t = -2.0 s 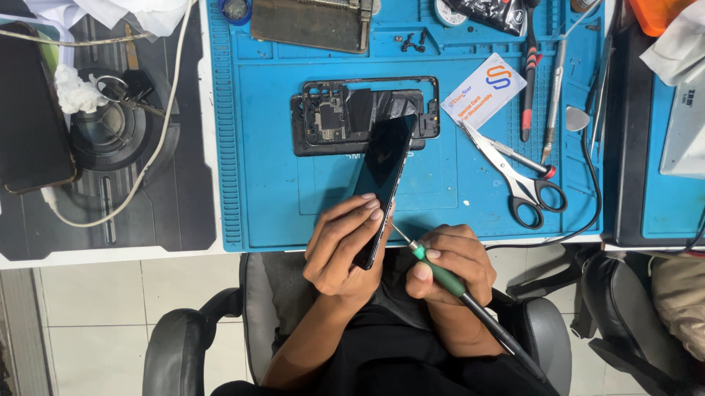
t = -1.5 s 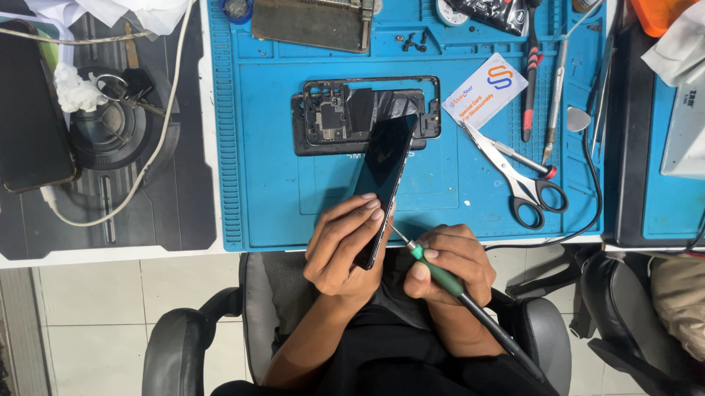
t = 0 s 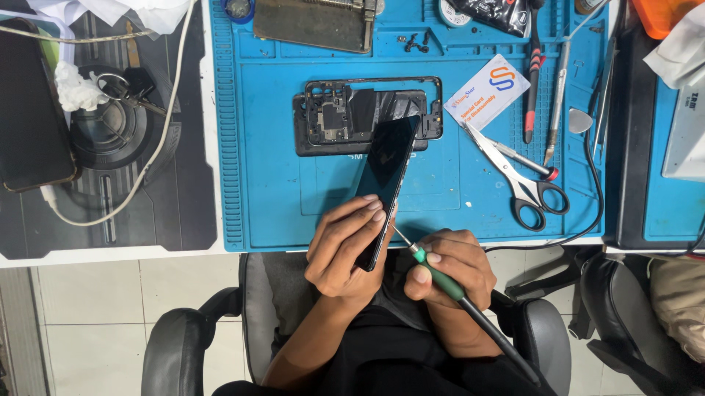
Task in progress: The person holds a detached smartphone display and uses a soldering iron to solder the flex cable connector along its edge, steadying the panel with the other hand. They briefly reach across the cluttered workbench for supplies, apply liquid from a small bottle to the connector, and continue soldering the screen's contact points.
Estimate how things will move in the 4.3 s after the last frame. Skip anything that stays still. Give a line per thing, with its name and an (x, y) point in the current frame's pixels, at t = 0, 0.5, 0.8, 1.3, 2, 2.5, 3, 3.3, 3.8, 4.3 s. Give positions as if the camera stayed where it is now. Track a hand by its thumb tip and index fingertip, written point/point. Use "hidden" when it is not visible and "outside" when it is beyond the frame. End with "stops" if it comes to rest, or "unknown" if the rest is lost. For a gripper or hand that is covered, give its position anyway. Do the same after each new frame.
green-handled soldering iron: (445, 283) (444, 281) (444, 281) (444, 282) (449, 280) (458, 277) (458, 277) (465, 275) stops
right hand: (416, 262)/(437, 252) (414, 260)/(435, 251) (415, 261)/(436, 251) (417, 262)/(436, 251) (422, 262)/(440, 251) (429, 261)/(444, 249) (431, 259)/(445, 249) (438, 259)/(451, 247) (434, 260)/(446, 247) (433, 256)/(445, 243)

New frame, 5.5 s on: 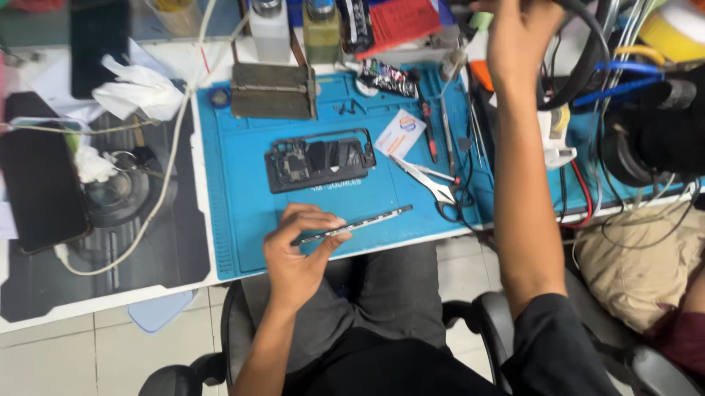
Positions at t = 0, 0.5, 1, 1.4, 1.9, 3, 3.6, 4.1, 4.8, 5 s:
black smartphone display panel: (352, 225) (359, 227) (361, 223) (362, 218) (362, 221) (366, 225) stops
small bottle of amber liquid: (452, 66) (452, 66) (452, 66) (476, 76) (405, 243) (396, 248) stops
left hand: (347, 234)/(333, 228) (356, 233)/(345, 224) (353, 230)/(344, 220) (354, 225)/(345, 214) (352, 233)/(344, 219) stops

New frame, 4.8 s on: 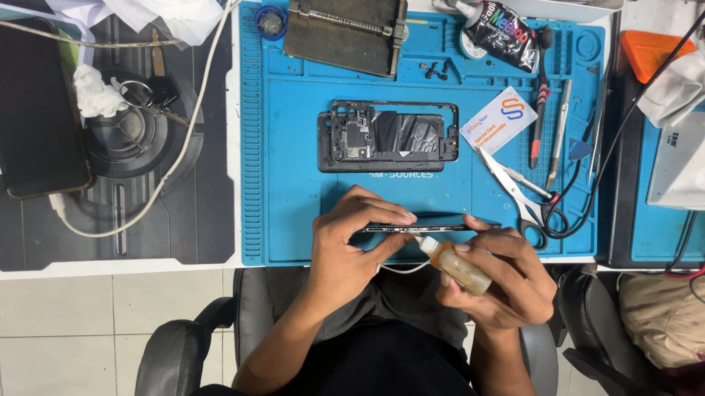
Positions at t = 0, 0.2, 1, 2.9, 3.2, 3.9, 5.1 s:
black smartphone display panel: (428, 228) (429, 227) (418, 213) (423, 211) (425, 213) (422, 219) (426, 219)
small bottle of amber liquid: (462, 268) (463, 267) (620, 19) (608, 37) stops
left hand: (412, 238)/(407, 219) (414, 236)/(408, 219) (407, 221)/(400, 208) (408, 220)/(401, 206) (410, 220)/(403, 207) (408, 226)/(397, 214) (412, 230)/(404, 216)
right hand: (440, 261)/(463, 243) (442, 261)/(466, 242) (596, 38)/outside unknown

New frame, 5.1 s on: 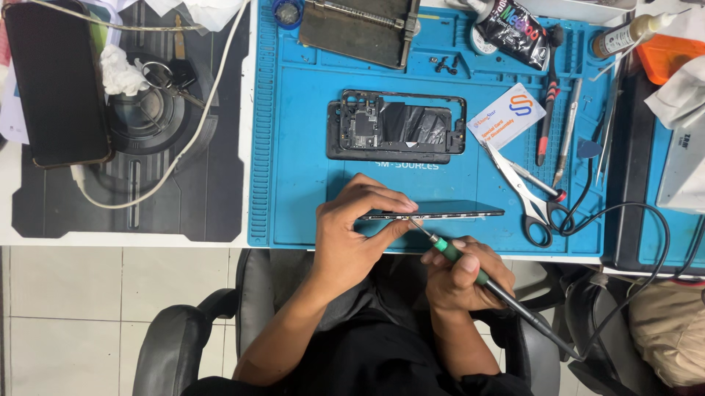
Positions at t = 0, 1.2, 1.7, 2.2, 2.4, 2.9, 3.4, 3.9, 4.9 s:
green-handled soldering iron: (466, 265) (478, 273) (464, 274) (462, 273) stops
right hand: (471, 263)/(464, 247) (458, 268)/(473, 249) (440, 262)/(461, 247) stops

